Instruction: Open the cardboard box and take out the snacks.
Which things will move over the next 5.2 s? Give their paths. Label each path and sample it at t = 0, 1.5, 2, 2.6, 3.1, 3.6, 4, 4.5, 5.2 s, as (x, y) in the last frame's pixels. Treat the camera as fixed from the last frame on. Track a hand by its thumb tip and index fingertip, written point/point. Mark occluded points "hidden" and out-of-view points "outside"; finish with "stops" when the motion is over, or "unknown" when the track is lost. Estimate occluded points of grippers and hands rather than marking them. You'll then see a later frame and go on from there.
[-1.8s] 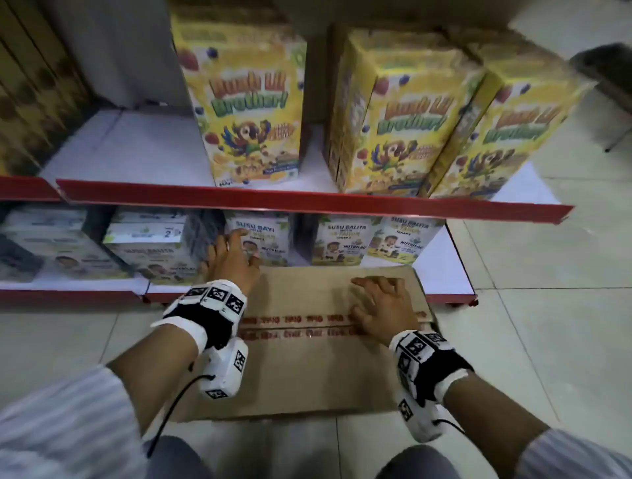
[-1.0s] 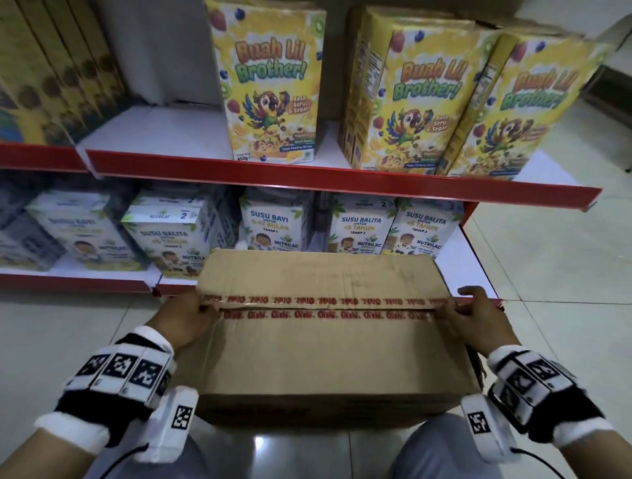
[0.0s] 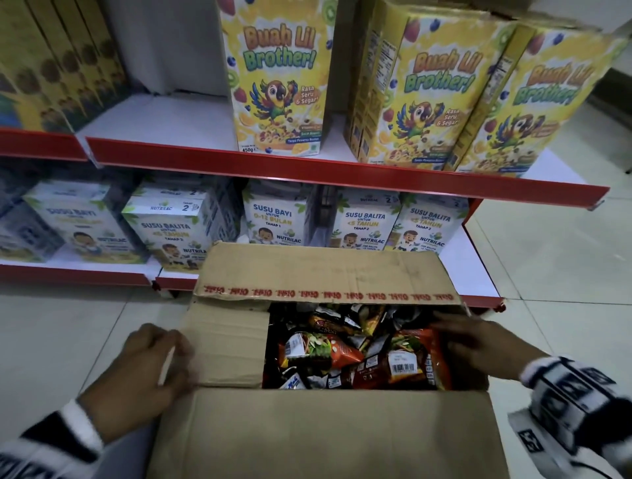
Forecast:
brown cardboard box: (331, 356) (325, 352) (329, 343) (322, 341) stops
red Qtela snack bag: (336, 312) (336, 312) (336, 312) (321, 297) (304, 278) (305, 272) (316, 304) (269, 270) (216, 272)
left hand: (187, 382)/(193, 366) (113, 341)/(100, 313) (178, 348)/(186, 327) (182, 347)/(194, 335) (260, 258)/(261, 272) (296, 269)/(250, 244) (312, 292)/(296, 220) (280, 277)/(261, 246) (231, 267)/(206, 251)
right hand: (452, 346)/(428, 322) (431, 282)/(430, 260) (428, 271)/(424, 263) (337, 291)/(337, 269) (337, 283)/(340, 268) (332, 266)/(342, 242) (329, 293)/(320, 252) (320, 255)/(322, 234) (312, 350)/(300, 318)

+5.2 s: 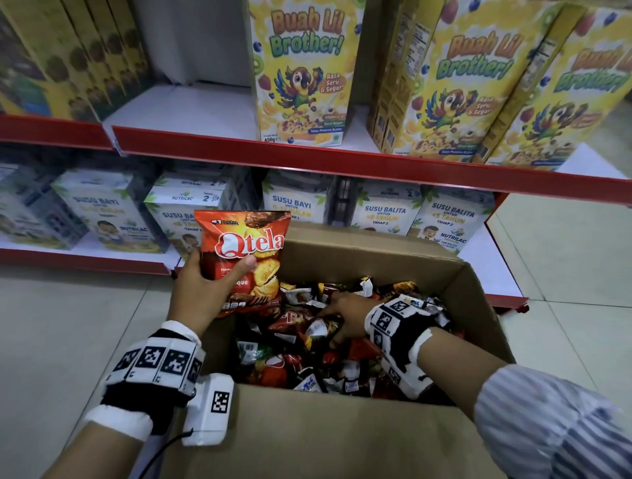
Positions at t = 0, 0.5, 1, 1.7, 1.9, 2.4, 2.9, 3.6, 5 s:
red Qtela snack bag: (243, 261) (261, 250) (300, 252) (261, 231) (246, 223) (218, 238) (350, 219) (273, 243) hidden
red Qtela snack bag: (341, 344) (360, 258) (360, 286) (324, 214) (303, 227) (269, 249) (221, 239) (223, 253) (262, 232)
left hand: (253, 257)/(227, 241) (270, 245)/(239, 230) (325, 281)/(291, 245) (284, 231)/(274, 214) (300, 248)/(268, 215) (271, 276)/(236, 227) (241, 254)/(230, 239) (231, 270)/(229, 254) (277, 244)/(268, 234)
right hand: (330, 344)/(317, 311) (381, 253)/(386, 213) (380, 272)/(383, 247) (355, 244)/(356, 227) (327, 263)/(335, 247) (335, 257)/(331, 237) (355, 232)/(358, 221) (315, 299)/(306, 296) (391, 212)/(382, 198)

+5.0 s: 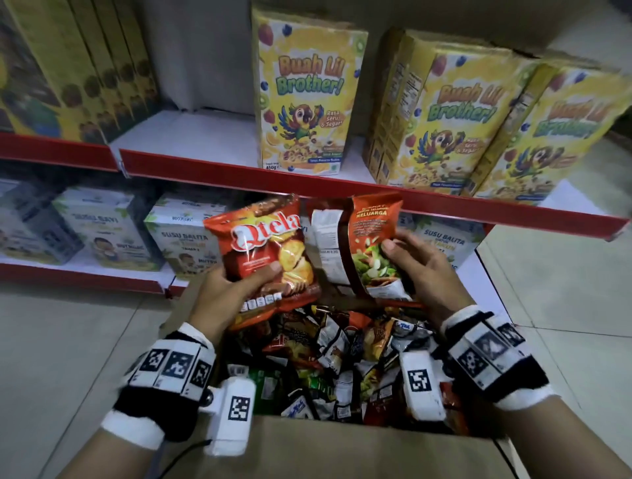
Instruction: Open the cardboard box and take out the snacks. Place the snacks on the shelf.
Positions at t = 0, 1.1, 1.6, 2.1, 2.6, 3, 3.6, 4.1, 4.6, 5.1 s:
red Qtela snack bag: hidden (313, 223) (323, 192) (366, 81) hidden hidden hidden hidden hidden hidden
red Qtela snack bag: (264, 260) (274, 247) (274, 183) (303, 14) hidden hidden hidden hidden hidden hidden
red Qtela snack bag: (360, 249) (351, 258) (382, 199) (444, 125) outside hidden hidden hidden outside outside
left hand: (276, 270)/(267, 258) (288, 261)/(281, 240) (264, 200)/(275, 176) (298, 29)/(302, 32) unknown
right hand: (386, 242)/(377, 228) (374, 282)/(373, 250) (390, 204)/(385, 181) (494, 50)/(465, 54) unknown

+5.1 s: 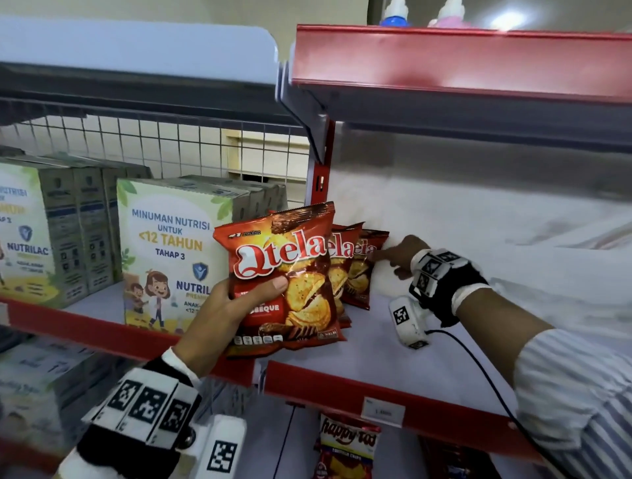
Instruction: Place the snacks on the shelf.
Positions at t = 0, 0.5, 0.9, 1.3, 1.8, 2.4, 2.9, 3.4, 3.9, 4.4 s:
red Qtela snack bag: (343, 269) (387, 250) (358, 269) (345, 262) (345, 262) (345, 262) hidden hidden hidden hidden
red Qtela snack bag: (281, 279) (352, 247) (335, 283) (337, 294) (337, 294) (337, 294) hidden hidden hidden hidden
red Qtela snack bag: (363, 267) (357, 255) (352, 246) (352, 246) (352, 246) (352, 246) hidden hidden hidden hidden
left hand: (279, 292)/(284, 272) (362, 240)/(345, 232) (340, 287)/(319, 263) (347, 293)/(303, 261) (408, 300)/(405, 319) outside outside outside outside outside
right hand: (364, 257)/(382, 261) (377, 257)/(377, 244) (363, 282)/(357, 267) (404, 275)/(395, 272) (474, 314)/(482, 315) outside outside outside outside outside

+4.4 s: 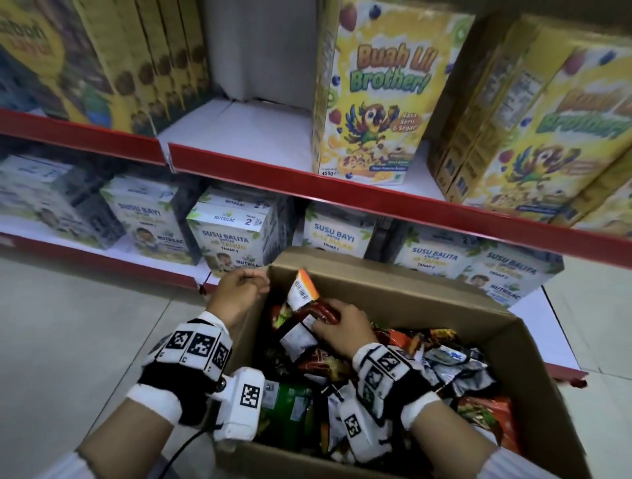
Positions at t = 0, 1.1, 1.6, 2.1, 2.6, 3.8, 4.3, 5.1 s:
red Qtela snack bag: (304, 318) (346, 277) (338, 311) (314, 244) (244, 271) (319, 275) (293, 261) (324, 280)
red Qtela snack bag: hidden hidden hidden hidden hidden (364, 275) (379, 260) (329, 273)
left hand: (262, 278)/(267, 277) (326, 309)/(325, 267) (323, 319)/(324, 275) (305, 247)/(295, 228) (236, 265)/(232, 251) (349, 289)/(311, 219) (321, 260)/(295, 219) (336, 292)/(312, 239)
right hand: (307, 321)/(311, 305) (364, 264)/(359, 241) (342, 275)/(363, 198) (343, 272)/(352, 247) (314, 356)/(305, 323) (406, 206)/(409, 230) (414, 252)/(416, 221) (374, 260)/(374, 233)

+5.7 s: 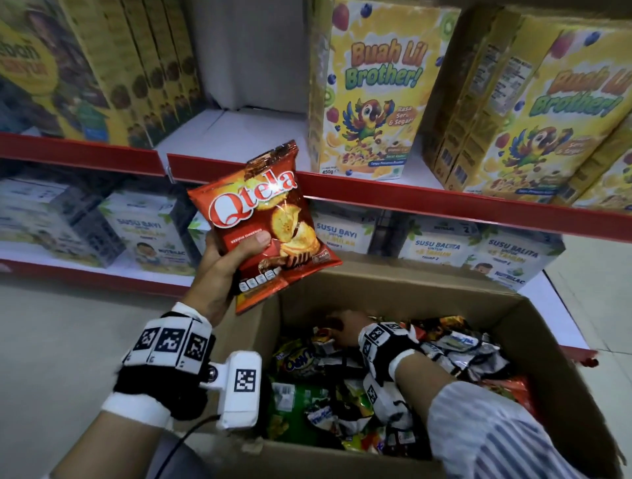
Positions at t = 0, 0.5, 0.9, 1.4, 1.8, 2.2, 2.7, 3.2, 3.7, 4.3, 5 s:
red Qtela snack bag: (259, 231) (256, 251) (283, 257) (328, 269) (353, 259) (357, 262) (349, 248) (335, 211) (326, 96) hidden hidden
red Qtela snack bag: (265, 225) (261, 245) (289, 252) (331, 263) (361, 251) (363, 255) (355, 243) (340, 206) (332, 93) hidden hidden
red Qtela snack bag: (410, 333) (410, 333) (382, 339) (487, 271) (527, 244) (545, 177) (535, 226) (478, 193) outside hidden hidden
left hand: (264, 241)/(253, 213) (264, 260)/(252, 232) (293, 268)/(271, 235) (340, 276)/(301, 233) (378, 262)/(331, 217) (377, 262)/(331, 222) (370, 252)/(321, 211) (350, 226)/(323, 185) (360, 96)/(310, 94) unknown
right hand: (327, 331)/(325, 317) (324, 345)/(321, 330) (375, 334)/(368, 323) (510, 212)/(502, 203) (537, 180)/(529, 176) (536, 221)/(525, 198) (542, 214)/(492, 212) (490, 217)/(470, 196) (548, 84)/(504, 103) unknown

